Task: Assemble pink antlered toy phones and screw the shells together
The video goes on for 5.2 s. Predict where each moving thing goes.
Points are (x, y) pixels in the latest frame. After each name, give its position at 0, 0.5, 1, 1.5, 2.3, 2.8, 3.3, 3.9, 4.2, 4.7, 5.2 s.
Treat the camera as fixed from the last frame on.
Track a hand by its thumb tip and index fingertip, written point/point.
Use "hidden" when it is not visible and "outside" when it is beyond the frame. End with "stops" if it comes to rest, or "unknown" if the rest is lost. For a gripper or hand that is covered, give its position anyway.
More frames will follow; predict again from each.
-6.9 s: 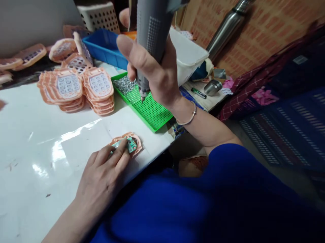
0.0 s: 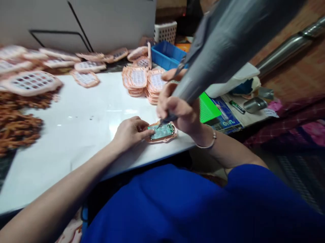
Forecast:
grey electric screwdriver: (218, 57) (234, 31) (259, 39) (248, 21) stops
pink back shell with circuit board: (161, 132) (130, 129) stops
pink front shell with keyholes: (85, 78) (85, 78) (85, 78) (85, 78) (85, 78) (88, 76) (108, 101) (90, 88) (54, 60) (99, 109) (107, 116)
pink front shell with keyholes: (90, 66) (90, 66) (90, 66) (90, 66) (90, 66) (90, 66) (90, 81) (75, 92) (65, 99) stops
small pink button piece: hidden hidden hidden hidden (127, 121) (133, 116) (134, 112) (135, 112) (128, 106) hidden hidden
left hand: (150, 130)/(146, 131) (83, 105)/(81, 112) (35, 80)/(29, 86) (71, 94)/(66, 96) (129, 119)/(127, 127) (89, 78)/(90, 82) (106, 102)/(105, 97) (87, 82)/(76, 82) (38, 43)/(53, 54) (96, 104)/(98, 93) (95, 103)/(97, 94)
right hand: (158, 96)/(163, 104) (207, 52)/(207, 39) (195, 100)/(218, 77) (167, 113)/(162, 114) (130, 122)/(124, 117) (130, 112)/(135, 113) (132, 112)/(134, 110) (133, 109)/(136, 109) (125, 105)/(127, 106) (114, 112)/(111, 109) (114, 126)/(114, 123)

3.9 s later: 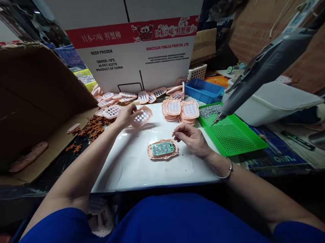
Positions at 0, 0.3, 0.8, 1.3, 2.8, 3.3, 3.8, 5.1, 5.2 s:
pink front shell with keyholes: (141, 116) (128, 101) (147, 131) (153, 137) hidden hidden (156, 143) (161, 154) (159, 153)
pink front shell with keyholes: (133, 118) (128, 123) stops
rubber button keypad: hidden hidden hidden hidden hidden (263, 78) (231, 147) (161, 154) (159, 153)
small pink button piece: (174, 136) (169, 131) hidden hidden hidden hidden hidden hidden hidden
left hand: (141, 113)/(135, 112) (125, 94)/(128, 98) (147, 127)/(149, 120) (149, 128)/(151, 122) unknown
right hand: (173, 133)/(174, 134) (168, 131)/(168, 131) (159, 134)/(157, 133) (159, 145)/(157, 143) unknown

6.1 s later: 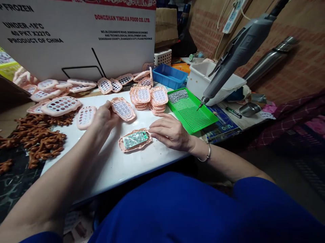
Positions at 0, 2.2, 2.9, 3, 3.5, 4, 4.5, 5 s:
pink back shell with circuit board: (136, 140) (100, 156) (134, 156) (136, 156) (138, 156) (138, 156) (139, 153) (139, 152)
brown antler piece: hidden hidden (143, 122) (149, 122) (152, 124) (149, 124) (147, 142) (146, 141)
brown antler piece: hidden hidden (148, 122) (154, 122) (155, 125) (151, 120) (154, 125) (154, 125)
left hand: (111, 101)/(116, 94) (98, 152)/(101, 143) (133, 147)/(131, 145) (134, 143)/(131, 141) (148, 132)/(142, 117) (146, 137)/(144, 141) (138, 159)/(138, 148) (139, 160)/(137, 149)

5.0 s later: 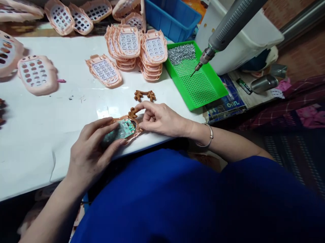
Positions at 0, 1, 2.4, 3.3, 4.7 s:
pink back shell with circuit board: (122, 130) (122, 130) (112, 61) (99, 80) (136, 112)
pink front shell with keyholes: (105, 71) (105, 71) (105, 77) hidden (136, 122)
rubber button keypad: (105, 71) (105, 71) (106, 78) hidden hidden
brown antler piece: (134, 116) (139, 125) (96, 29) (83, 74) (113, 96)
left hand: (123, 139)/(120, 125) (122, 139)/(122, 125) (95, 96)/(108, 87) (47, 82)/(48, 79) (125, 114)/(123, 96)
right hand: (139, 126)/(133, 116) (131, 119)/(132, 121) (102, 69)/(102, 40) (96, 90)/(96, 77) (130, 129)/(130, 94)

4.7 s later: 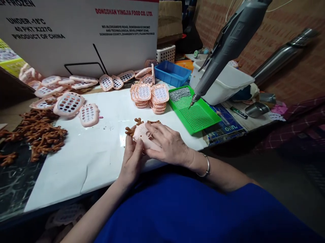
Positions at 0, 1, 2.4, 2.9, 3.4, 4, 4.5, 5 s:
grey electric screwdriver: (226, 47) (226, 47) (226, 47) (238, 48) (219, 62) (244, 46) (221, 63) (221, 64)
pink back shell with circuit board: (147, 137) (146, 143) (148, 137) (178, 143) (177, 138) (176, 136) stops
brown antler piece: (133, 127) (137, 136) (145, 127) (179, 122) (176, 119) stops
left hand: (140, 138)/(139, 126) (142, 148)/(140, 138) (158, 139)/(149, 130) (185, 133)/(178, 132) (183, 127)/(176, 125) stops
right hand: (143, 149)/(144, 125) (146, 142)/(144, 137) (207, 113)/(223, 90) (210, 70)/(204, 70) (201, 68)/(196, 74) (206, 62)/(205, 62) (201, 68)/(199, 72) (203, 69)/(200, 74)

